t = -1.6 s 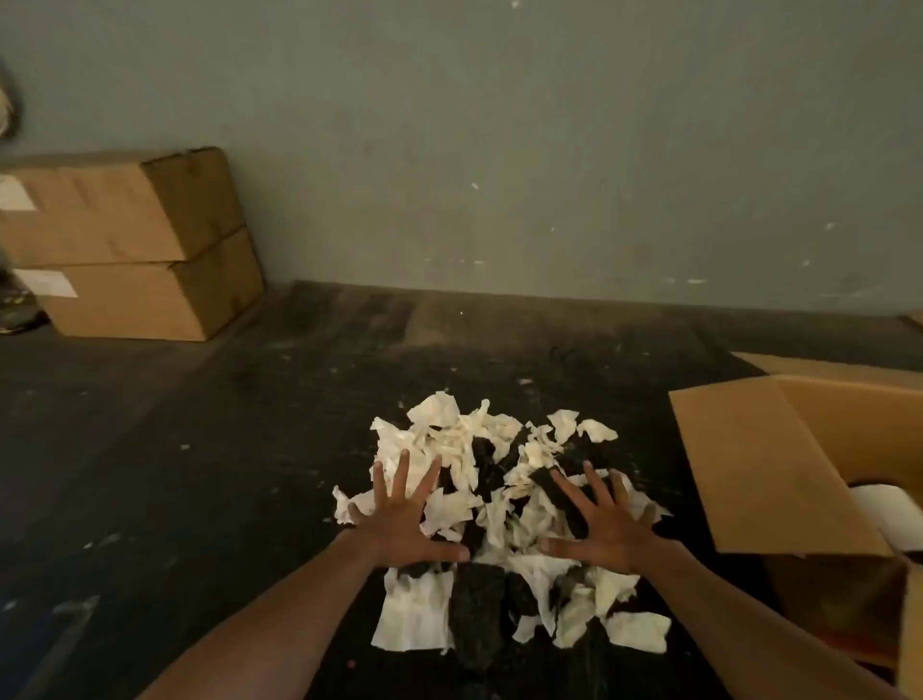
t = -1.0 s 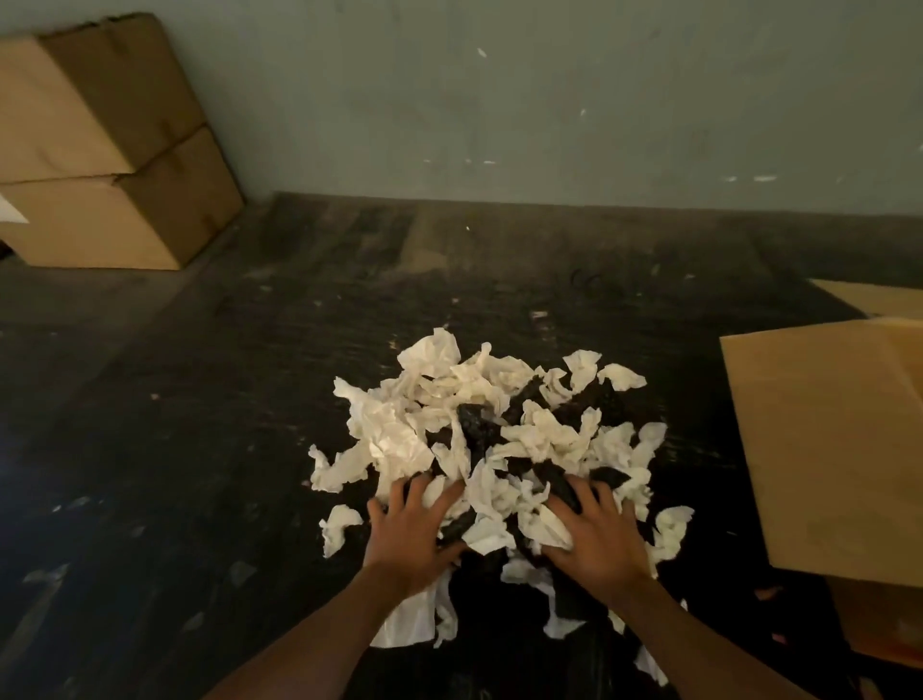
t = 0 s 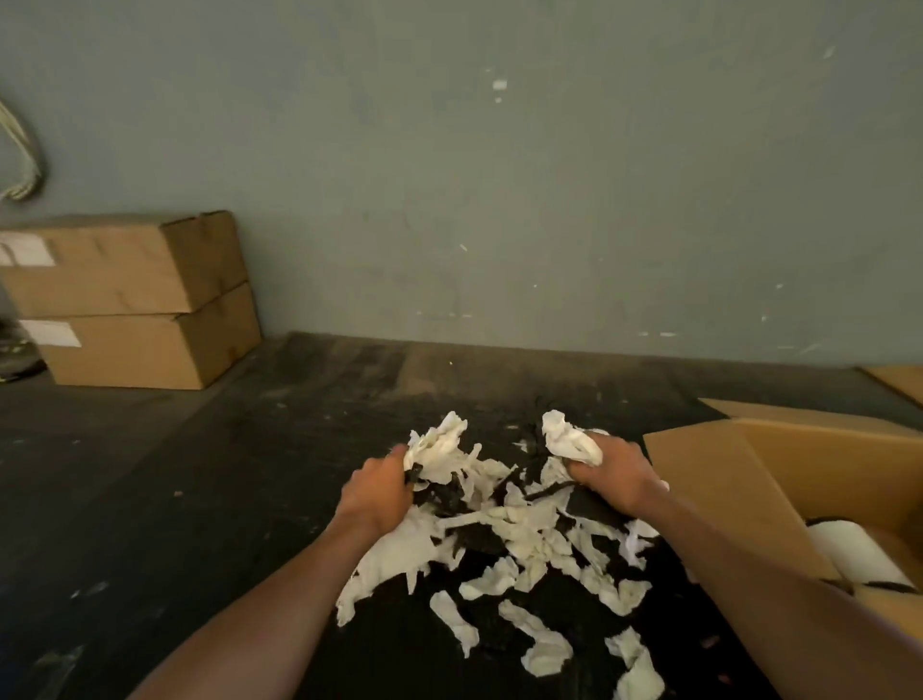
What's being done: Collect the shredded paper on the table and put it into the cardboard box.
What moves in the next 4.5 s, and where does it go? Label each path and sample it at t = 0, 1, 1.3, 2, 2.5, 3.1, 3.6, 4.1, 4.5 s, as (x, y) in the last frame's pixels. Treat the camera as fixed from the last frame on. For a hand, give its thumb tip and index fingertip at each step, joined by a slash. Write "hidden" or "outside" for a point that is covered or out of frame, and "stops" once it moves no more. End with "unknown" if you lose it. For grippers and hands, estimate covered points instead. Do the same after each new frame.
bunch of white and black shredded paper: (555, 447) (918, 411) (897, 406) (922, 535) (882, 548) (886, 562) (868, 562) (887, 558) (889, 556)
left hand: (409, 482)/(406, 446) (736, 387)/(718, 363) (867, 394)/(845, 385) (901, 466)/(829, 459) (880, 606)/(821, 576) (820, 551)/(789, 534) (821, 549)/(791, 519) (841, 603)/(800, 590) (857, 472)/(832, 446)
right hand: (566, 467)/(565, 452) (910, 423)/(896, 400) outside/(907, 427) outside/(904, 459) outside (917, 543)/(879, 516) (911, 566)/(859, 529) outside (905, 486)/(881, 453)

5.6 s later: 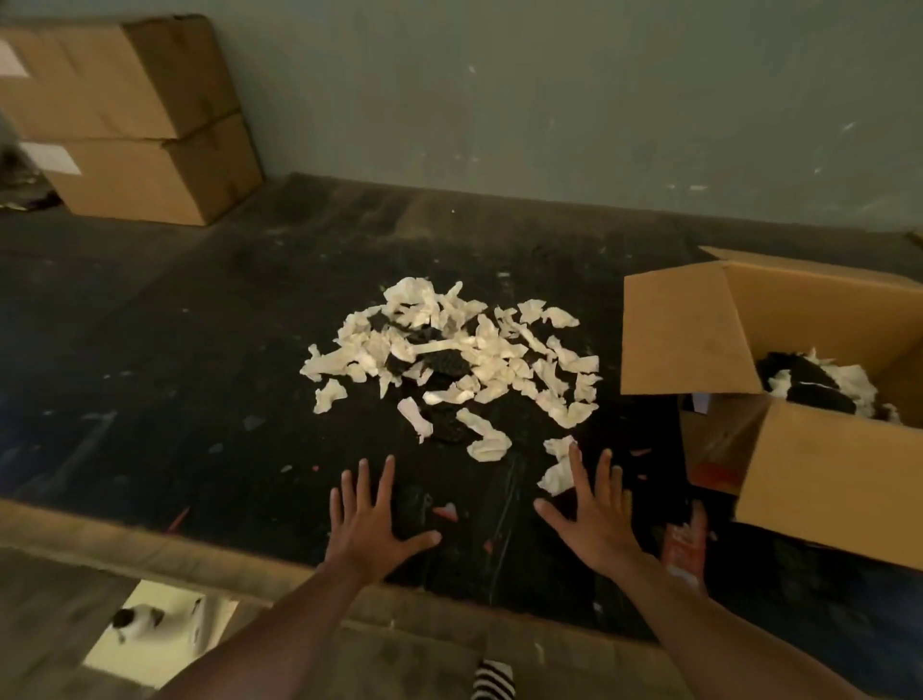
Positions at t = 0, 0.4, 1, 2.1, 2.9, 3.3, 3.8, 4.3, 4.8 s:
bunch of white and black shredded paper: (450, 351) (450, 351) (450, 351) (424, 364) (429, 344) (445, 283) (469, 255) (701, 221) (910, 269)
left hand: (444, 529)/(384, 452) (426, 443)/(381, 390) (336, 334)/(312, 323) (403, 388)/(405, 344) (414, 340)/(395, 342) (414, 268)/(387, 270) (418, 246)/(379, 250) (658, 187)/(607, 207) (917, 216)/(818, 230)
right hand: (534, 498)/(576, 442) (462, 433)/(493, 384) (553, 320)/(580, 318) (430, 379)/(437, 347) (450, 338)/(454, 329) (473, 268)/(481, 273) (506, 237)/(508, 233) (762, 207)/(758, 208) outside

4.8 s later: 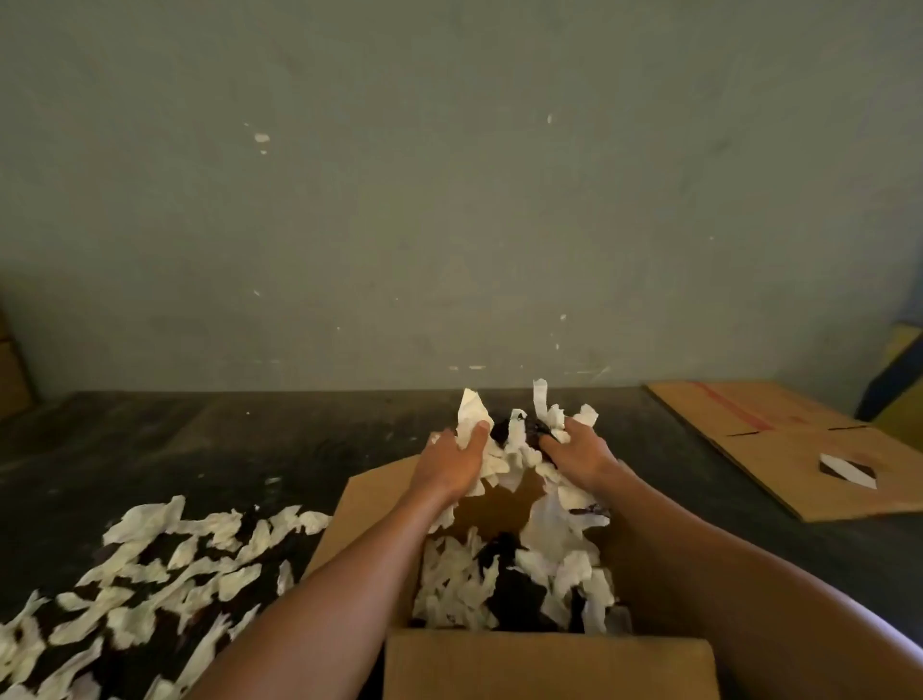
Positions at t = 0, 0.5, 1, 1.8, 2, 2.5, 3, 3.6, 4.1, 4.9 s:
bunch of white and black shredded paper: (519, 455) (540, 548) (523, 560) (524, 591) (521, 592) (524, 577) (528, 570) (496, 580) (496, 580) hidden
left hand: (486, 418)/(454, 427) (513, 433)/(499, 445) (531, 595)/(486, 573) (515, 538)/(488, 538) (517, 548)/(487, 544) (505, 647)/(488, 603) (508, 617)/(491, 607) (326, 562)/(327, 508) outside outside
right hand: (534, 436)/(547, 430) (546, 460)/(541, 453) (548, 592)/(550, 553) (532, 542)/(537, 536) (538, 548)/(538, 542) (588, 641)/(571, 616) (584, 597)/(563, 579) (398, 561)/(414, 500) outside outside/(139, 629)

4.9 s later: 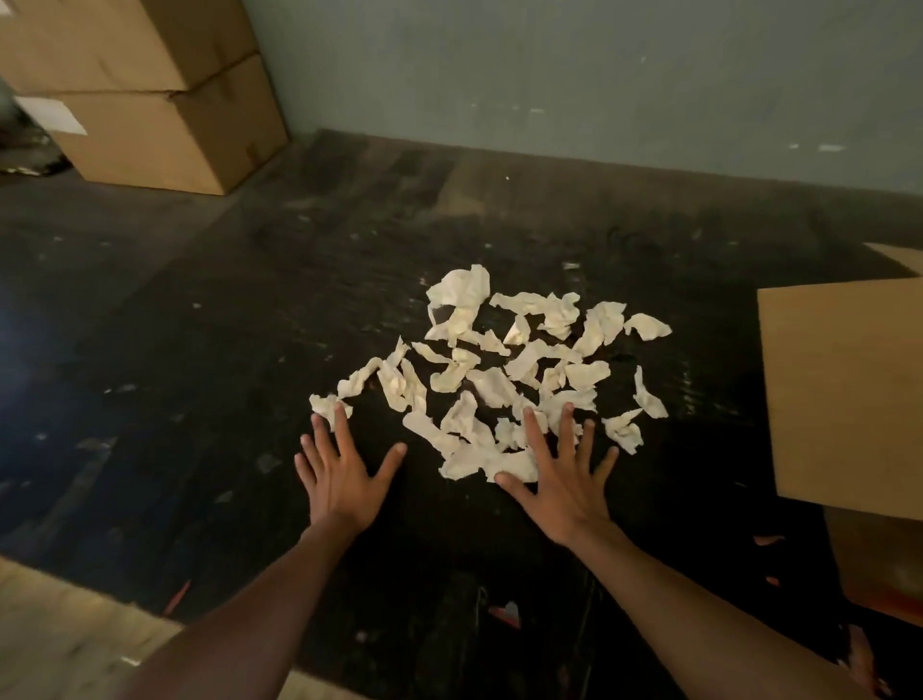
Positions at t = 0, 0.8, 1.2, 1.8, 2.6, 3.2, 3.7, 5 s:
bunch of white shredded paper: (498, 378) (485, 372) (485, 373) (485, 383) (450, 408) (452, 405) (464, 383) (767, 318)
left hand: (403, 445)/(336, 403) (402, 345)/(388, 322) (435, 286)/(412, 255) (472, 303)/(482, 296) (375, 476)/(397, 359) (431, 433)/(442, 371) (435, 394)/(430, 370) (783, 350)/(748, 335)
right hand: (497, 472)/(533, 407) (571, 374)/(582, 363) (574, 295)/(586, 292) (514, 293)/(520, 321) (520, 429)/(580, 368) (449, 436)/(455, 388) (478, 384)/(494, 384) outside

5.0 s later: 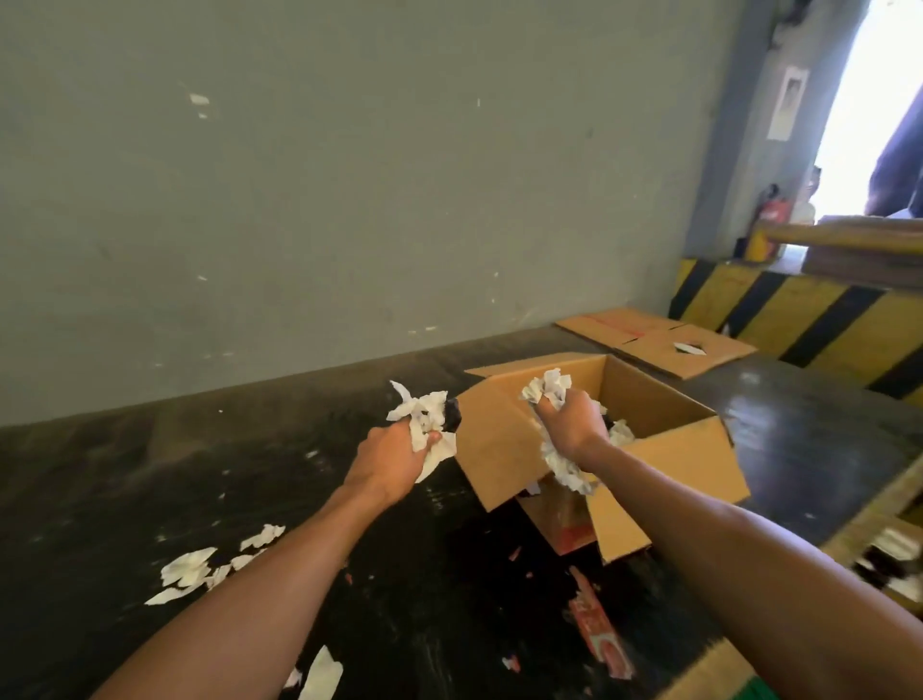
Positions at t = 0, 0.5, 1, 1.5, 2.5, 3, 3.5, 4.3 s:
bunch of white shredded paper: (430, 421) (561, 376) (572, 412) (570, 447) (563, 446) (562, 466) (574, 455) (574, 412)
left hand: (435, 430)/(424, 432) (592, 371)/(577, 377) (611, 418)/(564, 407) (586, 419)/(553, 418) (601, 479)/(590, 483) (579, 431)/(552, 424) (567, 418)/(551, 417) (389, 605)/(345, 561)
right hand: (536, 395)/(552, 412) (632, 336)/(637, 345) (608, 378)/(603, 369) (600, 397)/(594, 384) (653, 444)/(649, 448) (586, 430)/(569, 421) (596, 391)/(595, 397) (437, 555)/(428, 498)

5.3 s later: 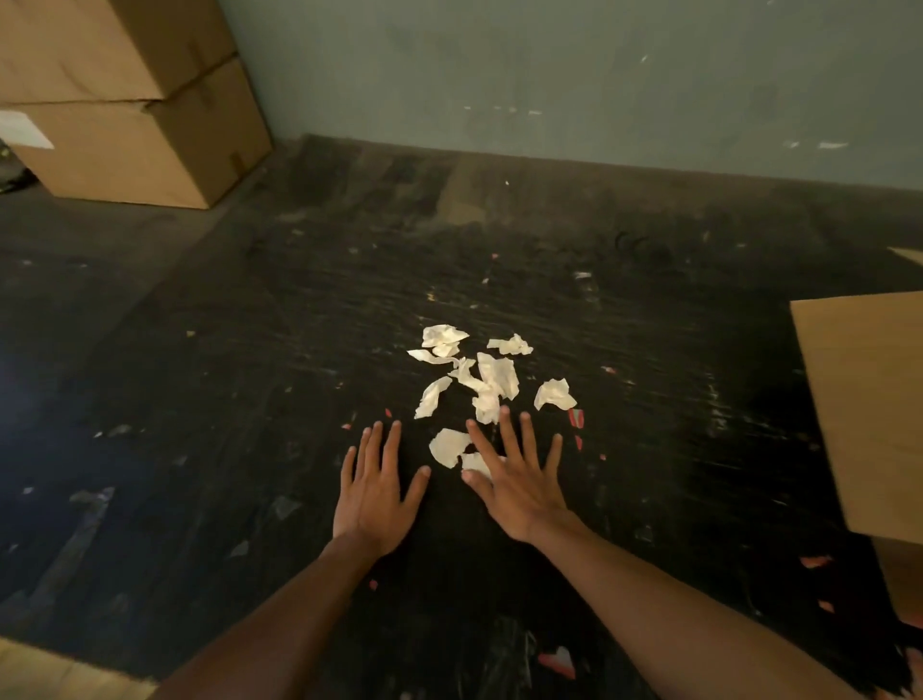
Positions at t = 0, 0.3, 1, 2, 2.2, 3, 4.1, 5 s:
small bunch of white paper scraps: (479, 382) (470, 386) (464, 453) (433, 428) (437, 431) (704, 412) outside outside
left hand: (426, 466)/(392, 418) (421, 366)/(388, 328) (438, 459)/(461, 399) (422, 427)/(429, 414) (427, 433)/(434, 416) (733, 441)/(720, 436) outside outside
right hand: (463, 469)/(470, 417) (495, 337)/(503, 312) (440, 476)/(470, 412) (548, 480)/(546, 428) (550, 488)/(544, 436) outside outside outside

